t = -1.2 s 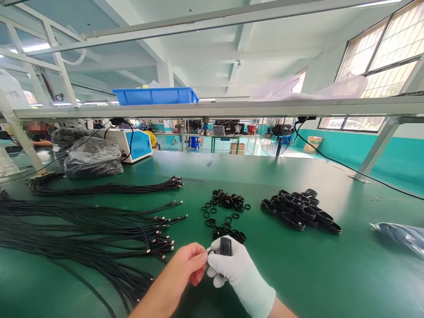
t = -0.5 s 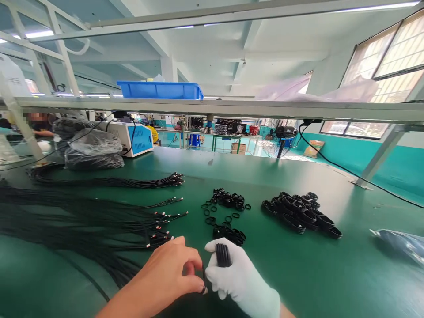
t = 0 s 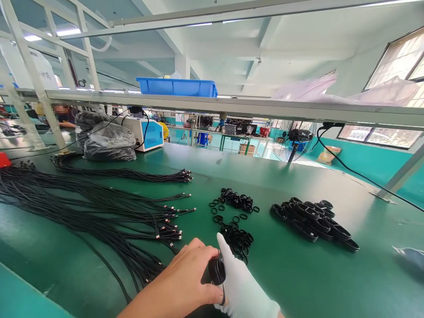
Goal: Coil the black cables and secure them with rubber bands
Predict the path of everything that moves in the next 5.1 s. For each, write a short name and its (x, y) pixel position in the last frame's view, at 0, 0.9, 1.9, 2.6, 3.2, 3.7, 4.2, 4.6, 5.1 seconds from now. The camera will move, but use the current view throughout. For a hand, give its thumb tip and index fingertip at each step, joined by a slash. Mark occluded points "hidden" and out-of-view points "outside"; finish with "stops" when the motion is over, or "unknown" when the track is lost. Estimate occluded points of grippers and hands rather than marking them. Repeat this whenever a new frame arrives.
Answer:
black cable: (217, 270) (235, 269) (230, 267) (215, 250) (215, 254) (212, 259) (221, 259) (217, 256) (213, 256)
black rubber band: (223, 290) (224, 288) (228, 268) hidden hidden hidden (220, 256) hidden hidden
left hand: (220, 299)/(224, 265) (209, 286)/(219, 304) (218, 254)/(233, 237) (219, 250)/(212, 256) (205, 246)/(211, 247) (198, 249)/(211, 247) (200, 231)/(208, 228) (207, 247)/(220, 244) (200, 242)/(214, 245)
right hand: (212, 294)/(222, 234) (228, 307)/(215, 258) (237, 283)/(206, 261) (209, 265)/(207, 246) (212, 276)/(206, 253) (207, 296)/(201, 255) (233, 258)/(204, 249) (214, 268)/(204, 251) (212, 280)/(203, 254)

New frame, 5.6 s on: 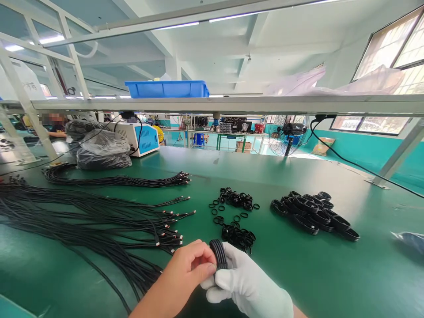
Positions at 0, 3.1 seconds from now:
left hand: (213, 265)/(214, 275) (100, 216)/(113, 208)

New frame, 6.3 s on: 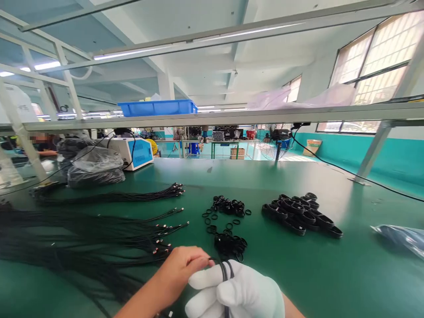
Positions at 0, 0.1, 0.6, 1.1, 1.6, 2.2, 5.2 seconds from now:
black cable: (226, 274) (232, 262) (217, 286) (220, 262) (214, 287) (214, 274) (211, 304)
left hand: (207, 257)/(209, 274) (196, 276)/(201, 290) (212, 278)/(209, 276) unknown
right hand: (222, 300)/(195, 279) (233, 267)/(213, 253) (222, 314)/(193, 311) (216, 252)/(206, 243) (212, 310)/(187, 301) (202, 277)/(196, 274) (206, 301)/(190, 284)

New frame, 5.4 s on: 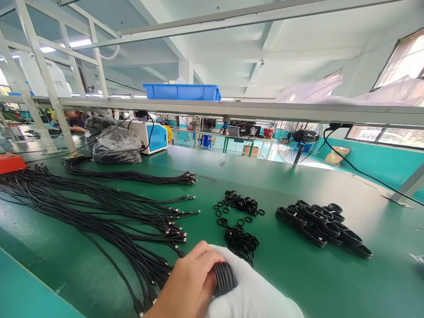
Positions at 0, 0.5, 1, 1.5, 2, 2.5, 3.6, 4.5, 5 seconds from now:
black cable: (224, 278) (223, 281) (222, 281) (219, 282) (225, 272) (236, 247) (217, 270) (235, 270) (235, 267)
black rubber band: hidden hidden hidden hidden (218, 237) (216, 246) (221, 277) (223, 283) (225, 264)
left hand: (214, 270)/(228, 272) (219, 270)/(219, 264) (208, 267)/(216, 272) (211, 240)/(216, 240) (212, 234)/(217, 236) (216, 243)/(211, 251) (216, 298)/(224, 263) (213, 294)/(221, 315) (225, 262)/(220, 258)
right hand: (217, 291)/(208, 273) (207, 295)/(199, 291) (209, 309)/(201, 303) outside/(202, 301) (213, 299)/(206, 278) (218, 253)/(223, 242) (205, 298)/(216, 245) (230, 314)/(217, 264) (235, 298)/(219, 258)

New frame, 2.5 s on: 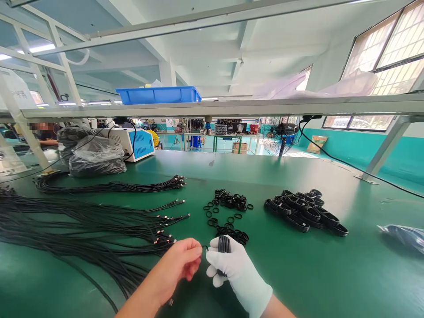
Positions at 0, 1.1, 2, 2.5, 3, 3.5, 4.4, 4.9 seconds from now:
black cable: (224, 247) (207, 274) (221, 273) (220, 270) (211, 277) (205, 271) (205, 261) (202, 270)
black rubber band: (206, 249) (212, 281) (213, 287) (213, 267) (213, 267) hidden hidden hidden
left hand: (203, 247)/(200, 256) (204, 305)/(212, 266) (202, 301)/outside (211, 266)/(206, 263) (205, 259)/(214, 246) (209, 245)/(206, 246) (205, 257)/(201, 270) (190, 262)/(203, 257)
right hand: (206, 257)/(211, 244) (195, 306)/(207, 248) outside/(204, 269) (218, 303)/(206, 262) (217, 272)/(188, 274) (208, 251)/(194, 257) (197, 279)/(194, 265) (195, 303)/(185, 269)

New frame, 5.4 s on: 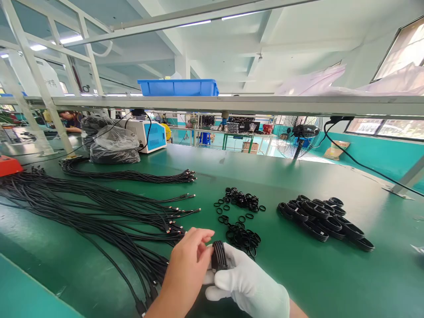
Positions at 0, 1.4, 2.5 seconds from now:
black cable: (219, 257) (215, 264) (220, 268)
left hand: (206, 247)/(215, 241) (201, 254)/(217, 248) (207, 258)/(215, 240)
right hand: (217, 281)/(205, 254) (207, 294)/(202, 266) (229, 263)/(201, 281)

